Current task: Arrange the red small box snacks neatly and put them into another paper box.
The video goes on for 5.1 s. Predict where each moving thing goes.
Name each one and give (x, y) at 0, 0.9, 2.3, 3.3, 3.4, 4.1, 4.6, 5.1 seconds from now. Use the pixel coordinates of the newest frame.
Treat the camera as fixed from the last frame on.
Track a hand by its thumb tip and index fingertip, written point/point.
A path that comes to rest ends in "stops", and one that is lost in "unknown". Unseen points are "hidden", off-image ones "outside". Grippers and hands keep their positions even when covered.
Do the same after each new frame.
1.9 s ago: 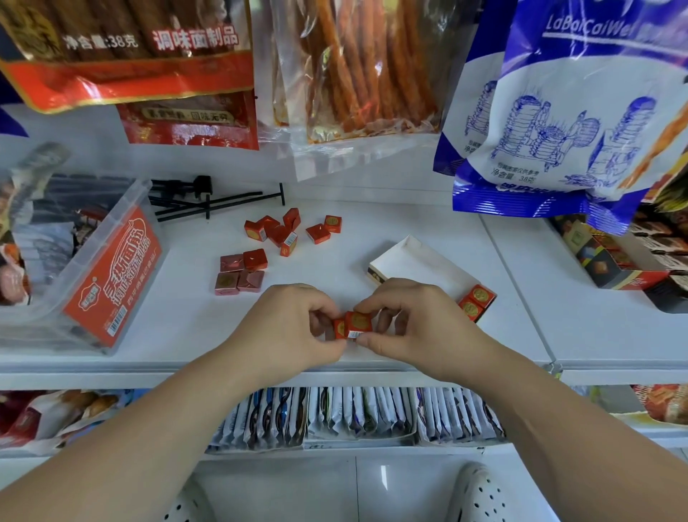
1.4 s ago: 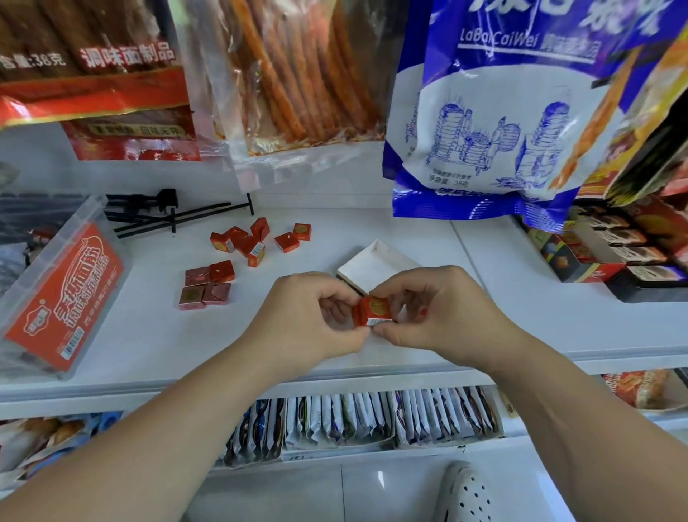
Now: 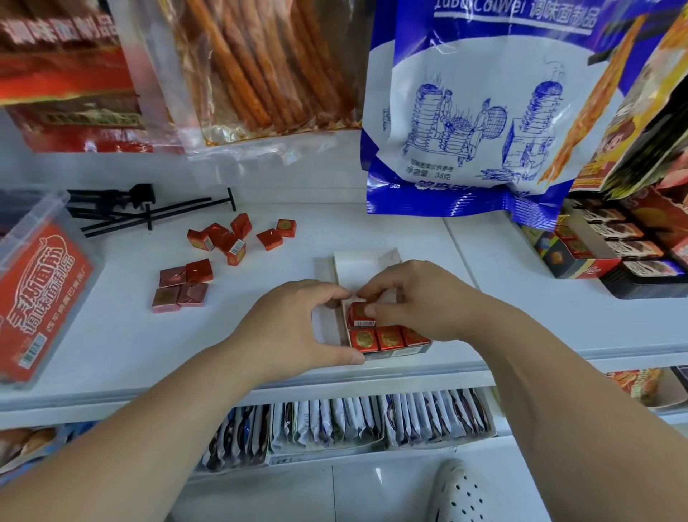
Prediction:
white paper display box: (376, 301) (377, 301) (389, 286) stops
small red snack box: (270, 239) (270, 239) (277, 266) (280, 345) (280, 348) (297, 344) (282, 343) (305, 322)
small red snack box: (235, 252) (235, 252) (237, 263) (248, 341) (247, 345) (244, 347) (260, 346) (290, 326)
left hand: (368, 360)/(358, 291) (363, 360)/(352, 285) (241, 270)/(245, 263) (256, 356)/(255, 338) (258, 358)/(253, 340) (255, 373)/(264, 317) (262, 363)/(261, 335) (302, 344)/(292, 323)
right hand: (365, 307)/(356, 294) (372, 309)/(361, 289) (265, 274)/(272, 270) (274, 358)/(271, 324) (273, 356)/(272, 328) (297, 357)/(288, 332) (278, 360)/(276, 327) (306, 343)/(300, 309)

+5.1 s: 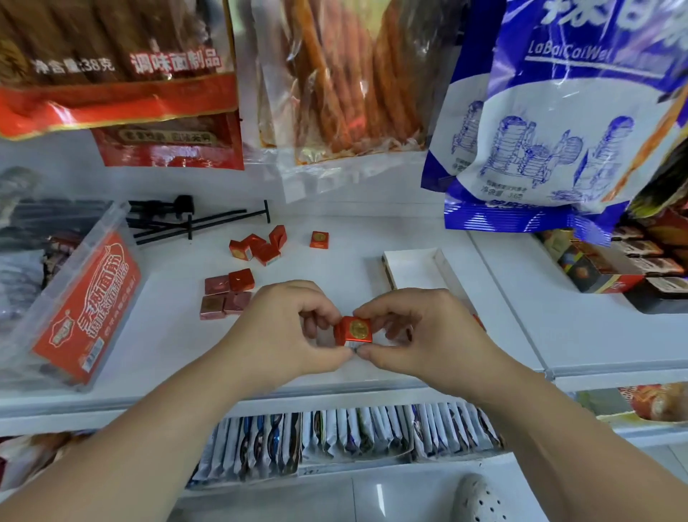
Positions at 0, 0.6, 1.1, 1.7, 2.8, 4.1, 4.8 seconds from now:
white paper display box: (428, 285) (428, 285) (435, 303) (435, 311) stops
small red snack box: (357, 330) (464, 288) (444, 303) (436, 321) hidden hidden hidden
small red snack box: (341, 334) (451, 298) (437, 316) hidden hidden hidden hidden
small red snack box: (319, 239) (319, 239) (319, 239) (319, 239) (319, 239) (414, 305) (452, 323)
small red snack box: (240, 250) (240, 250) (240, 250) (240, 250) (240, 250) (357, 290) (412, 327)
left hand: (354, 352)/(345, 331) (439, 343)/(414, 281) (418, 350)/(411, 296) (420, 362)/(410, 305) (225, 253)/(223, 232) (356, 286)/(355, 272) (406, 330)/(409, 313)
right hand: (359, 350)/(353, 317) (460, 305)/(458, 282) (446, 318)/(441, 297) (444, 322)/(437, 312) (347, 267)/(349, 249) (406, 325)/(407, 298) (443, 342)/(443, 302)

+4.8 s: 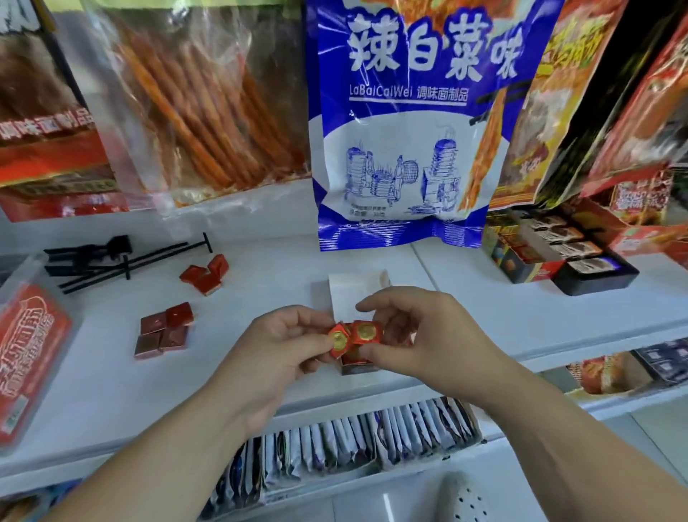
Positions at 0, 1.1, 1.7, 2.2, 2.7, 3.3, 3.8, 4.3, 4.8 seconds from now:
small red snack box: (365, 333) (351, 325) (358, 325) (368, 328) (400, 317) (394, 320) (395, 330) (395, 323) (395, 323)
small red snack box: (339, 340) (336, 332) (343, 329) (353, 329) (388, 320) hidden hidden hidden hidden
left hand: (332, 344)/(334, 328) (335, 347)/(342, 318) (341, 343)/(348, 318) (348, 342)/(354, 317) (372, 359)/(349, 306) (365, 368)/(350, 313) (364, 368)/(351, 313) (372, 358)/(349, 295) (176, 319)/(176, 307)
right hand: (362, 352)/(359, 313) (351, 351)/(369, 329) (353, 349)/(356, 312) (362, 350)/(360, 321) (390, 333)/(400, 320) (389, 330)/(390, 320) (396, 325)/(388, 325) (388, 295)/(386, 284) (266, 339)/(263, 315)

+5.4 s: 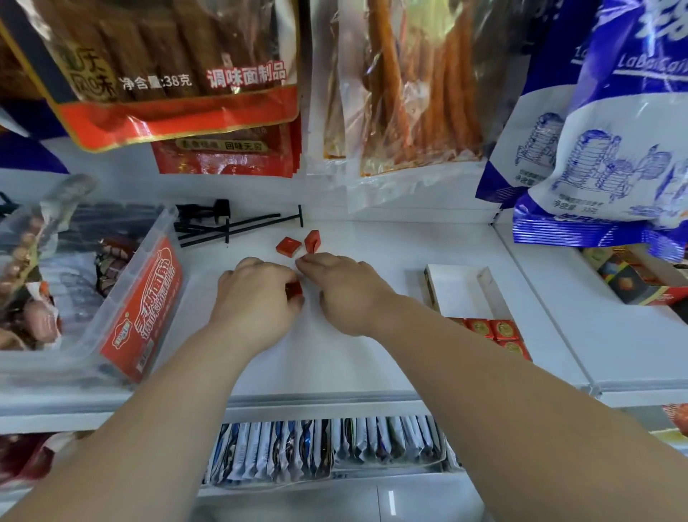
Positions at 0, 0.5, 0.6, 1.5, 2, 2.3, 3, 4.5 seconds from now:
small red snack box: (339, 301) (372, 345) (377, 347) (381, 349) (383, 358) (383, 359) (393, 340) (506, 317)
small red snack box: (292, 290) (337, 307) (340, 311) (336, 357) (339, 358) (342, 361) (372, 341) (484, 325)
left hand: (294, 289)/(292, 302) (337, 305)/(352, 291) (336, 307)/(356, 293) (337, 328)/(356, 333) (352, 368)/(352, 345) (346, 374)/(348, 342) (379, 362)/(379, 340) (483, 368)/(444, 294)
right hand: (326, 291)/(300, 258) (378, 350)/(375, 347) (382, 357)/(376, 350) (379, 326)/(374, 324) (390, 329)/(382, 326) (390, 368)/(367, 341) (390, 356)/(390, 335) (490, 337)/(493, 318)

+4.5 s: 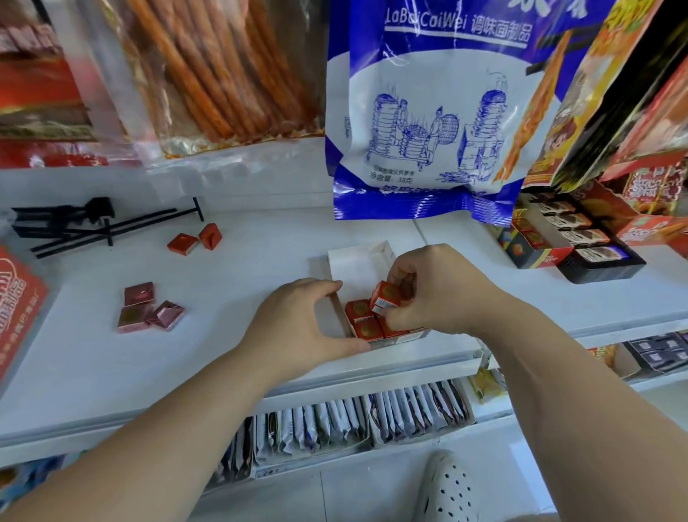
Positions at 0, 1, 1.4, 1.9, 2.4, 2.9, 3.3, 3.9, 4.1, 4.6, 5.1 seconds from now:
white paper display box: (374, 291) (372, 315) (372, 315) (370, 303) stops
small red snack box: (388, 295) (359, 305) (348, 308) (350, 302) hidden hidden hidden hidden hidden hidden hidden
small red snack box: (210, 236) (210, 236) (210, 236) (210, 236) (210, 236) (210, 236) (213, 246) (336, 325) (367, 323) (385, 315) (363, 306)
small red snack box: (183, 244) (183, 244) (183, 244) (183, 244) (183, 244) (183, 244) (185, 249) (251, 280) (285, 301) (338, 319) (333, 312)
left hand: (374, 348)/(342, 278) (355, 372)/(346, 297) (354, 376)/(344, 289) (358, 363)/(341, 277) (164, 258)/(157, 237) (187, 262)/(184, 224) (174, 256)/(188, 247) (261, 288)/(274, 281) (287, 310)/(299, 296) (326, 327)/(347, 302) (332, 324)/(345, 293)
right hand: (381, 316)/(386, 296) (374, 288)/(366, 290) (355, 295)/(345, 302) (361, 280)/(354, 276) (245, 278)/(247, 257) (202, 246)/(224, 216) (213, 253)/(211, 248) (341, 354)/(331, 318) (363, 353)/(364, 313) (377, 342)/(389, 311) (360, 327)/(371, 300)

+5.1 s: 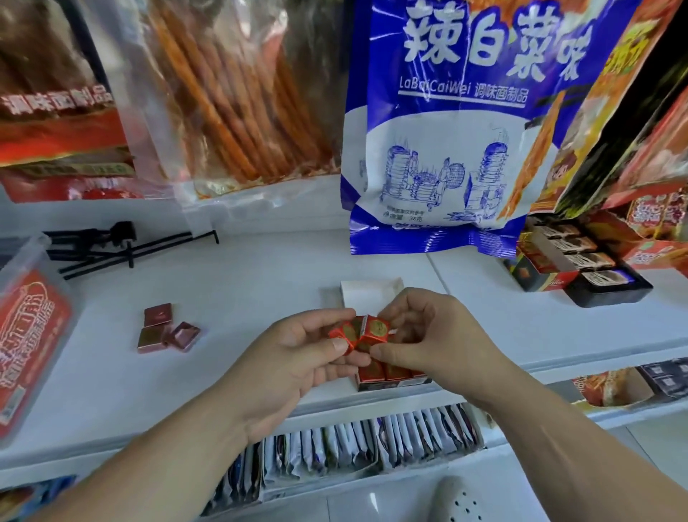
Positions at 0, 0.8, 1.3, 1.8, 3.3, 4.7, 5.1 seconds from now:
small red snack box: (373, 330) (362, 343) (364, 342) (368, 343) (395, 336) (383, 321) (384, 324)
small red snack box: (344, 336) (338, 339) (343, 339) (348, 345) (382, 338) hidden hidden
left hand: (343, 347)/(355, 317) (339, 348)/(350, 320) (349, 360)/(350, 325) (349, 359)/(357, 329) (371, 329)/(387, 305) (378, 382)/(354, 300) (374, 374)/(354, 297)
right hand: (370, 351)/(380, 324) (349, 372)/(353, 329) (350, 368)/(371, 336) (365, 366)/(372, 331) (393, 353)/(389, 324) (396, 312)/(384, 312) (385, 303)/(377, 283)

